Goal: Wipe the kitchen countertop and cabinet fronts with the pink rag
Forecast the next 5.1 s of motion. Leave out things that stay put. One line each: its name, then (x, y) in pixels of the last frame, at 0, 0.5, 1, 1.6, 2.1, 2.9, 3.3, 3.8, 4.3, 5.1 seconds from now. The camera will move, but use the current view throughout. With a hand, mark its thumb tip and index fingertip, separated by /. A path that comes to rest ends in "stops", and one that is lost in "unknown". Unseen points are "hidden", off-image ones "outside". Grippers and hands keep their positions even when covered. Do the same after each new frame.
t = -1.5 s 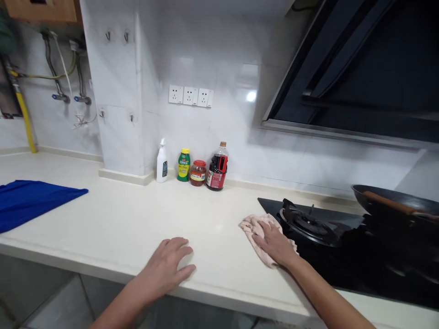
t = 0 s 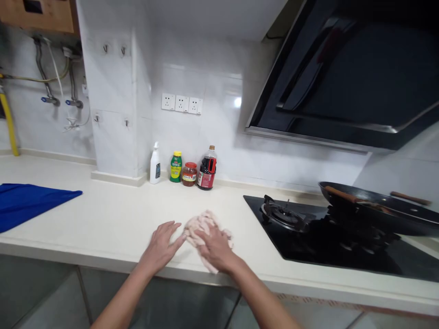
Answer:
pink rag: (208, 238) (246, 244) (265, 270) (187, 282) (201, 253) (226, 264) (93, 248) (169, 262) (240, 278) (108, 256)
left hand: (181, 237)/(181, 226) (180, 233)/(181, 233) (185, 237)/(184, 235) (174, 224)/(177, 228) (173, 227)/(177, 230) (256, 281)/(248, 255) (106, 251)/(105, 233) (180, 287)/(179, 260) (245, 299)/(250, 275) (127, 263)/(124, 240)
right hand: (203, 249)/(196, 233) (253, 257)/(244, 242) (260, 290)/(255, 267) (195, 311)/(186, 288) (244, 241)/(242, 233) (253, 253)/(248, 245) (249, 257)/(247, 247) (249, 255)/(247, 247) (260, 258)/(253, 250) (251, 261)/(250, 250)

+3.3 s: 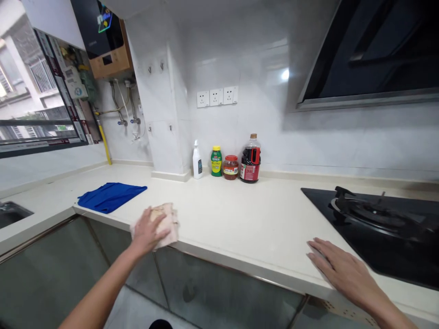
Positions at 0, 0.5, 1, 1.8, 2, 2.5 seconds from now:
pink rag: (158, 227) (216, 246) (297, 276) (168, 234) (170, 219) (253, 235)
left hand: (167, 230)/(164, 217) (228, 271)/(226, 246) (306, 300)/(312, 276) (182, 242)/(178, 223) (190, 219)/(183, 206) (286, 252)/(274, 226)
right hand: (310, 257)/(307, 245) (311, 254)/(307, 245) (328, 261)/(317, 251) (314, 262)/(312, 250) stops

